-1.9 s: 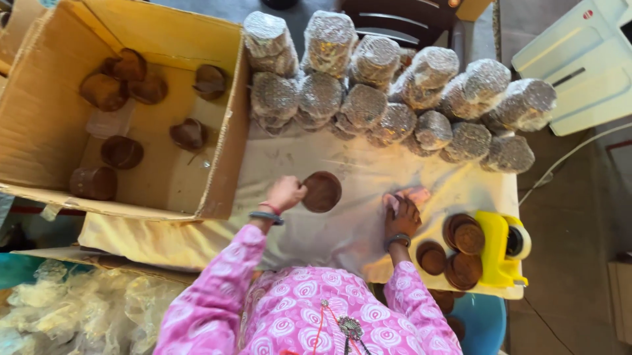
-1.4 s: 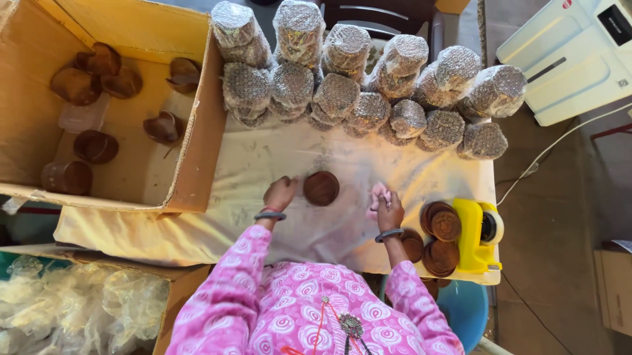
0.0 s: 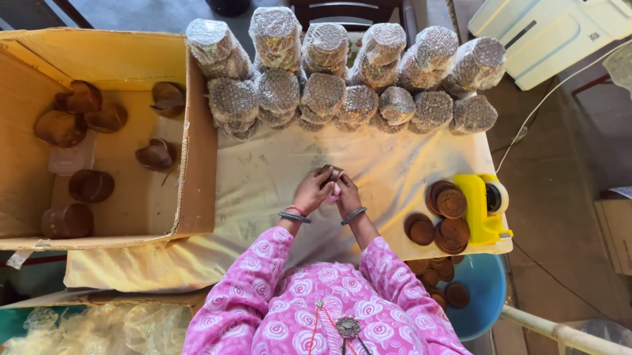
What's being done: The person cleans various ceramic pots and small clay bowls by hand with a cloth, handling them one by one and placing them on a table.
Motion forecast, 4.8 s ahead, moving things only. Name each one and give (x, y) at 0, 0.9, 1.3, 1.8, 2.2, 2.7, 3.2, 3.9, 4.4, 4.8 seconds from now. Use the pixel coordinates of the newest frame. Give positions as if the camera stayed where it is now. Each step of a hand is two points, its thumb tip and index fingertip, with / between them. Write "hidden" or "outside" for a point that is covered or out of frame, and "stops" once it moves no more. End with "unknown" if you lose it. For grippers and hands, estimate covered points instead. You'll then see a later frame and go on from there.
small brown clay pot: (329, 177) (320, 181) (322, 187) (329, 186) (325, 190) (317, 196) (322, 190) (338, 170) (334, 166) (337, 174)
pink cloth: (334, 192) (322, 202) (337, 189) (325, 201) (336, 208) (332, 186) (332, 182) (334, 189) (334, 188) (354, 182)
left hand: (333, 183)/(332, 167) (324, 191)/(320, 172) (327, 192)/(325, 175) (331, 196)/(331, 179) (327, 200)/(321, 172) (328, 207)/(310, 173) (333, 200)/(320, 167) (340, 178)/(333, 158) (339, 169)/(328, 152) (342, 192)/(326, 161)
right hand: (337, 177)/(332, 172) (318, 209)/(324, 189) (327, 194)/(327, 186) (327, 207)/(327, 206) (340, 214)/(337, 210) (330, 196)/(330, 183) (331, 191)/(330, 181) (337, 197)/(333, 182) (326, 193)/(330, 181) (352, 172)/(343, 168)

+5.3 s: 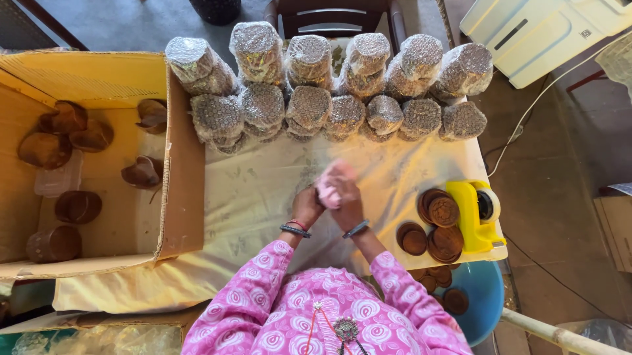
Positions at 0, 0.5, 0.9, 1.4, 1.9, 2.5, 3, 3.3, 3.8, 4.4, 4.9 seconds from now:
small brown clay pot: (320, 195) (319, 196) (317, 193) (318, 197) (323, 193) (327, 188) (332, 191) (333, 187) (343, 185) (339, 185) (338, 190)
pink cloth: (333, 184) (332, 176) (339, 179) (331, 188) (322, 194) (354, 185) (351, 185) (347, 195) (339, 213) (364, 198) (351, 175)
left hand: (330, 202)/(321, 187) (327, 207)/(321, 193) (317, 214)/(309, 197) (320, 208)/(308, 186) (320, 196)/(317, 190) (312, 198)/(316, 188) (331, 203)/(324, 174) (336, 193)/(330, 171) (346, 194)/(348, 175) (342, 199)/(331, 160) (345, 208)/(330, 165)
right hand: (330, 195)/(333, 179) (327, 175)/(333, 167) (334, 179)/(336, 177) (327, 190)/(329, 175) (320, 203)/(316, 187) (346, 186)/(352, 179) (348, 187)/(349, 181) (353, 194)/(354, 178) (345, 210)/(337, 197) (354, 202)/(357, 193) (347, 175)/(352, 172)

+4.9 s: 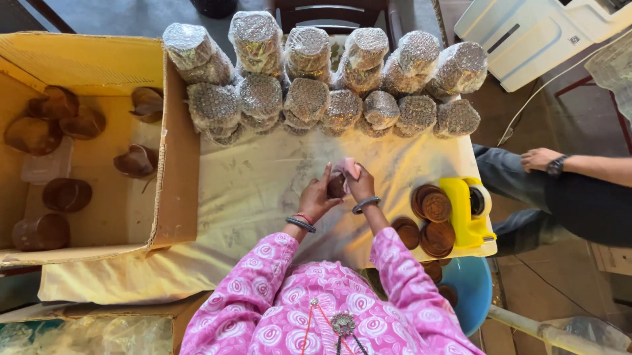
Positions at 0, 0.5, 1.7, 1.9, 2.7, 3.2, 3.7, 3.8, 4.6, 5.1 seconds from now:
small brown clay pot: (336, 185) (334, 186) (337, 185) (332, 191) (317, 190) (322, 180) (330, 182) (328, 184) (330, 183) (331, 180)
pink cloth: (349, 171) (346, 167) (355, 172) (342, 179) (356, 178) (328, 193) (324, 206) (325, 205) (335, 197) (335, 195)
left hand: (342, 204)/(328, 161) (334, 207)/(319, 173) (337, 201)/(328, 185) (338, 200)/(329, 186) (323, 179)/(313, 166) (323, 185)/(318, 168) (334, 187)/(332, 171) (334, 187)/(332, 172) (328, 188)/(327, 167) (332, 175)/(332, 160)
right hand: (344, 171)/(349, 168) (346, 171)/(349, 160) (352, 174)/(357, 164) (341, 178)/(345, 166) (357, 176)/(361, 173) (321, 198)/(323, 182) (325, 208)/(321, 198) (320, 212)/(318, 204) (327, 200)/(325, 194) (339, 193)/(337, 182)

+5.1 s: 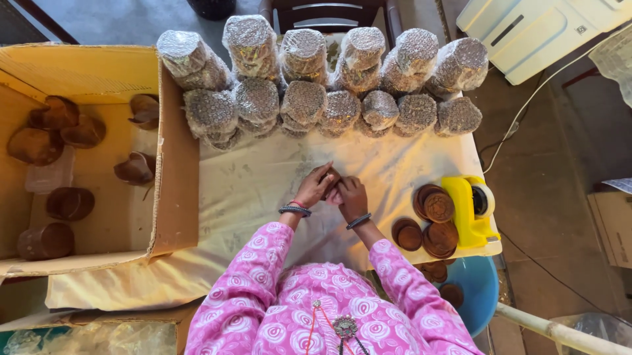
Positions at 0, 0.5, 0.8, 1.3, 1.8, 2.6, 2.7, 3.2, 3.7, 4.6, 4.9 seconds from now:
small brown clay pot: (331, 181) (330, 182) (330, 181) (325, 184) (324, 184) (320, 198) (321, 197) (324, 196) (312, 194) (322, 199) (324, 190)
pink cloth: (335, 196) (331, 201) (323, 208) (335, 184) (335, 188) (336, 188) (325, 187) (333, 179) (363, 201) (330, 197) (325, 199)
left hand: (332, 176)/(332, 161) (331, 177)/(333, 165) (331, 176)/(332, 164) (329, 175)/(327, 162) (327, 181)/(324, 167) (321, 198)/(320, 192) (325, 203)/(321, 196) (319, 200)/(317, 197) (301, 188)/(299, 186) (317, 188)/(315, 176) (321, 183)/(323, 173)
right hand: (339, 194)/(337, 183) (330, 201)/(327, 192) (329, 211)/(321, 200) (335, 195)/(334, 173) (335, 191)/(329, 170) (334, 198)/(337, 181) (320, 207)/(321, 188) (334, 178)/(334, 172) (359, 191)/(365, 193) (332, 196)/(332, 184) (322, 201)/(318, 192)

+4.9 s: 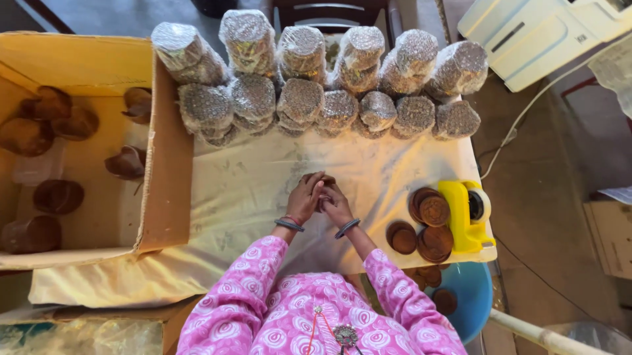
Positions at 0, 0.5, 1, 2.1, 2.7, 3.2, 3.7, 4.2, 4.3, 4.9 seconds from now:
small brown clay pot: (324, 188) (330, 182) (330, 178) (328, 181) (332, 179) stops
pink cloth: (324, 197) (323, 202) (334, 196) hidden hidden (331, 198) (331, 198) (336, 201) (342, 202) hidden
left hand: (321, 181)/(323, 171) (329, 172)/(334, 169) (333, 184)/(326, 163) (329, 179)/(330, 166) (333, 175)/(333, 168) (329, 182)/(325, 168) (330, 184)/(325, 166) (329, 185)/(324, 166) (328, 184)/(323, 166) (331, 185)/(333, 163)
right hand: (322, 199)/(317, 191) (322, 205)/(319, 196) (323, 194)/(325, 186) (328, 203)/(324, 193) (323, 208)/(322, 193) (323, 194)/(324, 185) (322, 198)/(325, 189) (344, 184)/(338, 186) (346, 190)/(343, 188) (326, 198)/(323, 191)

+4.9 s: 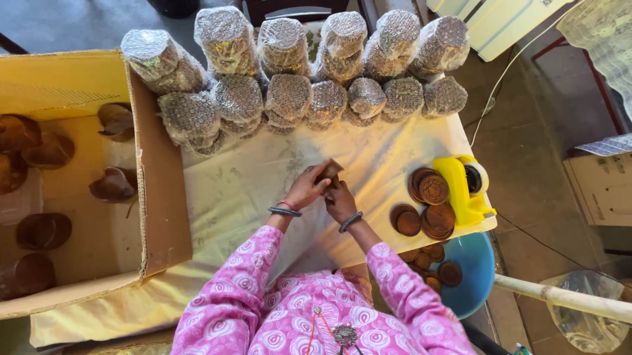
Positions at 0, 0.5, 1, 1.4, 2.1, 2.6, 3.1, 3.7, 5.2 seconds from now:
small brown clay pot: (329, 173) (333, 173) (333, 172) (326, 166) (321, 175) (328, 177) (317, 187) (324, 187) (317, 172)
pink cloth: hidden hidden hidden (324, 190) (329, 174) (325, 177) (320, 180) (341, 182) hidden
left hand: (328, 181)/(328, 158) (332, 184)/(334, 160) (332, 182)/(333, 158) (326, 172)/(317, 150) (325, 176)/(312, 157) (332, 185)/(318, 161) (328, 199)/(323, 182) (327, 202)/(318, 179) (317, 172)/(306, 163)
right hand: (325, 194)/(321, 187) (333, 196)/(330, 185) (329, 193)/(324, 187) (318, 193)/(320, 183) (335, 180)/(331, 166) (329, 201)/(325, 189) (323, 184)/(323, 176) (335, 168)/(337, 168) (324, 199)/(316, 189)

